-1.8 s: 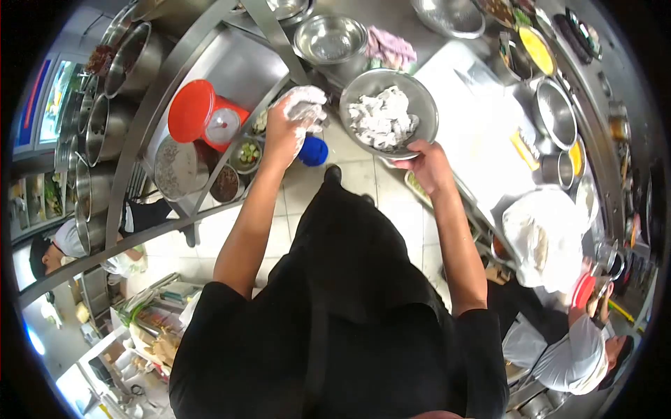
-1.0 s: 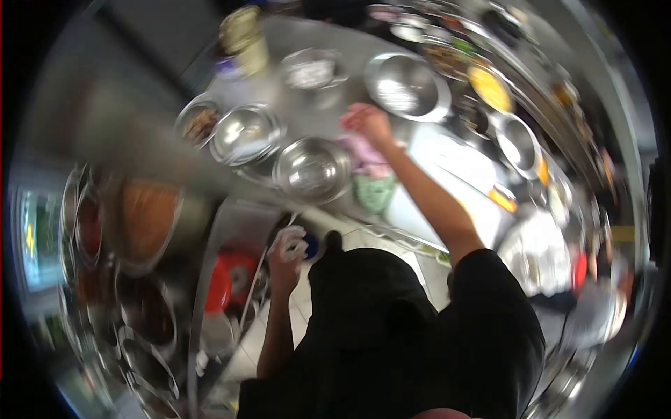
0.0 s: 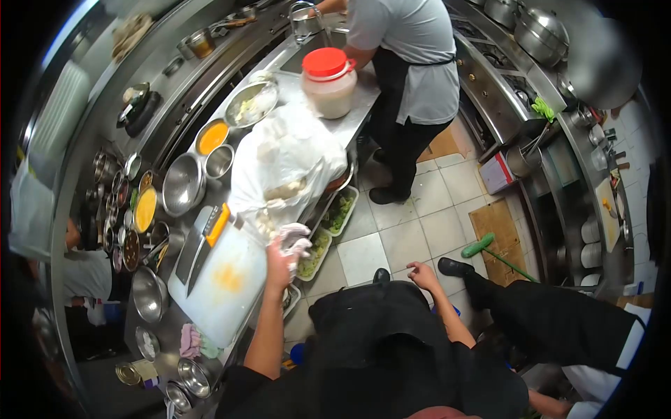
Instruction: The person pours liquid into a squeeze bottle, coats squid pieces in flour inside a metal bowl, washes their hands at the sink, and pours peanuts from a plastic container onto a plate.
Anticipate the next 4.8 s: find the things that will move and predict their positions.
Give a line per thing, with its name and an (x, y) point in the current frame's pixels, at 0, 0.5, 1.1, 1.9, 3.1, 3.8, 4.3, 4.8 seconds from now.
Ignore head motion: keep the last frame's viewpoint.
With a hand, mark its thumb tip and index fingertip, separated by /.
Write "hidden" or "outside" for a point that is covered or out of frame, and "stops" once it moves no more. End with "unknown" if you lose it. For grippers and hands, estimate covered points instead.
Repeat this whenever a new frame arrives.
left hand: (302, 242)/(302, 229) (434, 217)/(441, 215) (461, 255)/(468, 259) (430, 212)/(433, 208) (481, 132)/(480, 130) (474, 136)/(476, 135) (493, 159)/(491, 157) (493, 165)/(492, 163)
right hand: (410, 272)/(408, 264) (433, 310)/(433, 309) (377, 340)/(373, 339) (461, 321)/(460, 319) (523, 156)/(520, 154) (551, 130)/(550, 130) (547, 136)/(546, 133) (571, 149)/(569, 149)

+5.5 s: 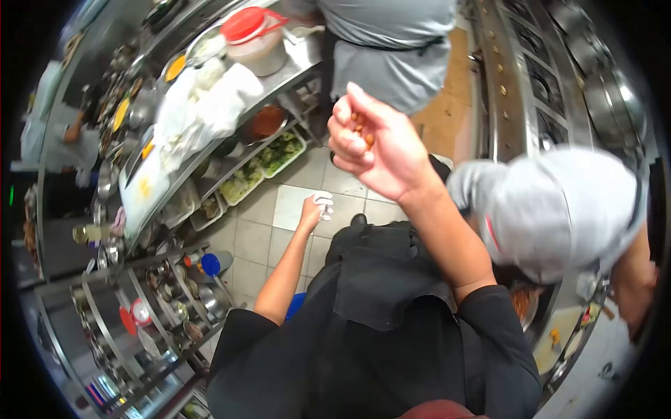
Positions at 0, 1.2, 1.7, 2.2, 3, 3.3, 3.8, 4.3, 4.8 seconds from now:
left hand: (325, 201)/(330, 196) (492, 69)/(491, 70) (462, 6)/(461, 6) outside outside outside outside (476, 27)/(476, 30) (496, 32)/(494, 35)
right hand: (359, 88)/(347, 120) (520, 64)/(511, 55) (484, 6)/(480, 3) outside outside outside outside outside outside

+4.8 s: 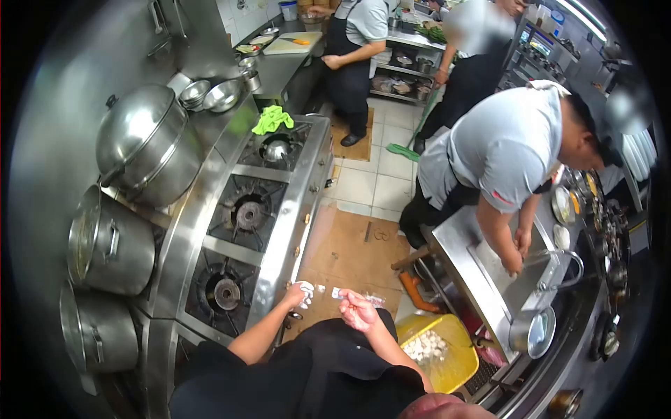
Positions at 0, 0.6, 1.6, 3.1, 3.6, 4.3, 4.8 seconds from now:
small handful of peanuts: hidden (384, 159) hidden hidden hidden hidden (490, 35)
left hand: (309, 292)/(313, 287) (333, 170)/(337, 166) (407, 73)/(410, 73) (473, 52)/(473, 54) (471, 47)/(472, 49) (472, 40)/(472, 41) (455, 54)/(453, 56)
right hand: (356, 293)/(346, 293) (384, 149)/(382, 154) (429, 82)/(428, 83) (485, 53)/(484, 54) (488, 61)/(487, 62) (484, 41)/(484, 38) (489, 34)/(487, 33)

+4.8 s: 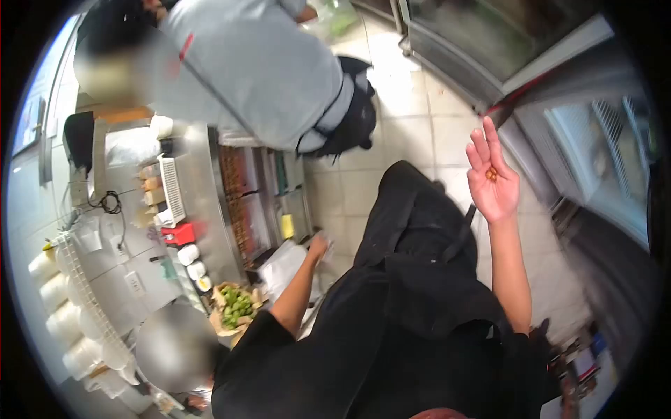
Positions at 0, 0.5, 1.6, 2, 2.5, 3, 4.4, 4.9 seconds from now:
small handful of peanuts: (491, 174) outside hidden hidden hidden hidden hidden hidden
left hand: (329, 237)/(329, 233) (289, 42)/(302, 39) (309, 125)/(305, 111) (259, 88)/(261, 91) (221, 36)/(222, 40) outside outside outside
right hand: (495, 147)/(483, 118) outside outside outside unknown

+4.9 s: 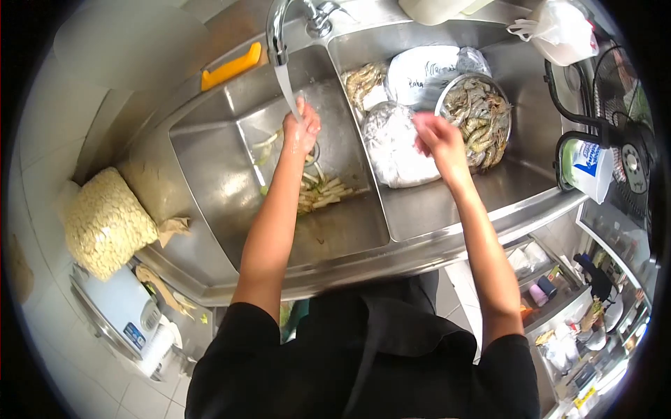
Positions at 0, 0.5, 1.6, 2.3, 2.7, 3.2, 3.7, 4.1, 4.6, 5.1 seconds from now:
chrome faucet handle: (325, 14) (334, 14) (417, 49) hidden hidden hidden hidden hidden hidden hidden
left hand: (302, 94)/(307, 105) (307, 103)/(305, 111) (377, 157)/(385, 128) (573, 251)/(578, 246) (598, 266)/(598, 265) (597, 250)/(597, 247) (596, 227)/(595, 225) (608, 261)/(607, 260) (608, 275)/(607, 274) (616, 258)/(615, 258)
right hand: (419, 121)/(413, 118) (347, 27)/(351, 21) (467, 132)/(466, 126) (543, 271)/(539, 262) (554, 280)/(550, 273) (597, 319)/(595, 319) (619, 304)/(621, 296) (617, 301)/(617, 297) (623, 309)/(625, 304) (631, 301)/(631, 301)

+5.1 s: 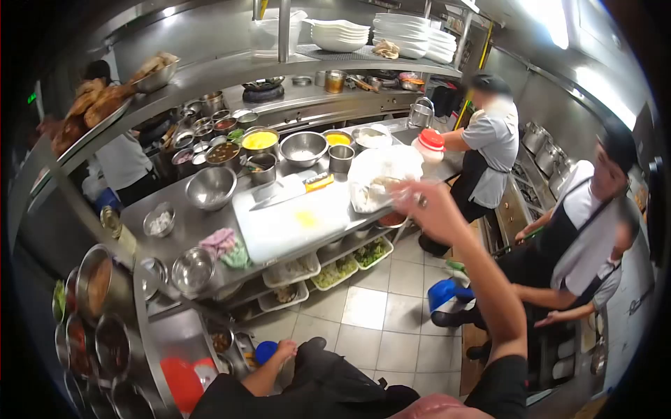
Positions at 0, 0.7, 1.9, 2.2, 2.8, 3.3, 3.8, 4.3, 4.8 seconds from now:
white square plate: (340, 26) (329, 27) (374, 237) (448, 304) (491, 418) outside outside stops
left hand: (295, 343)/(297, 343) (272, 318)/(275, 318) (354, 235)/(365, 225) (436, 287)/(448, 279) (502, 402)/(502, 407) outside outside outside outside
right hand: (400, 202)/(394, 193) (352, 21)/(359, 14) (384, 254)/(394, 234) (466, 300)/(470, 299) (503, 416)/(506, 418) outside outside outside outside

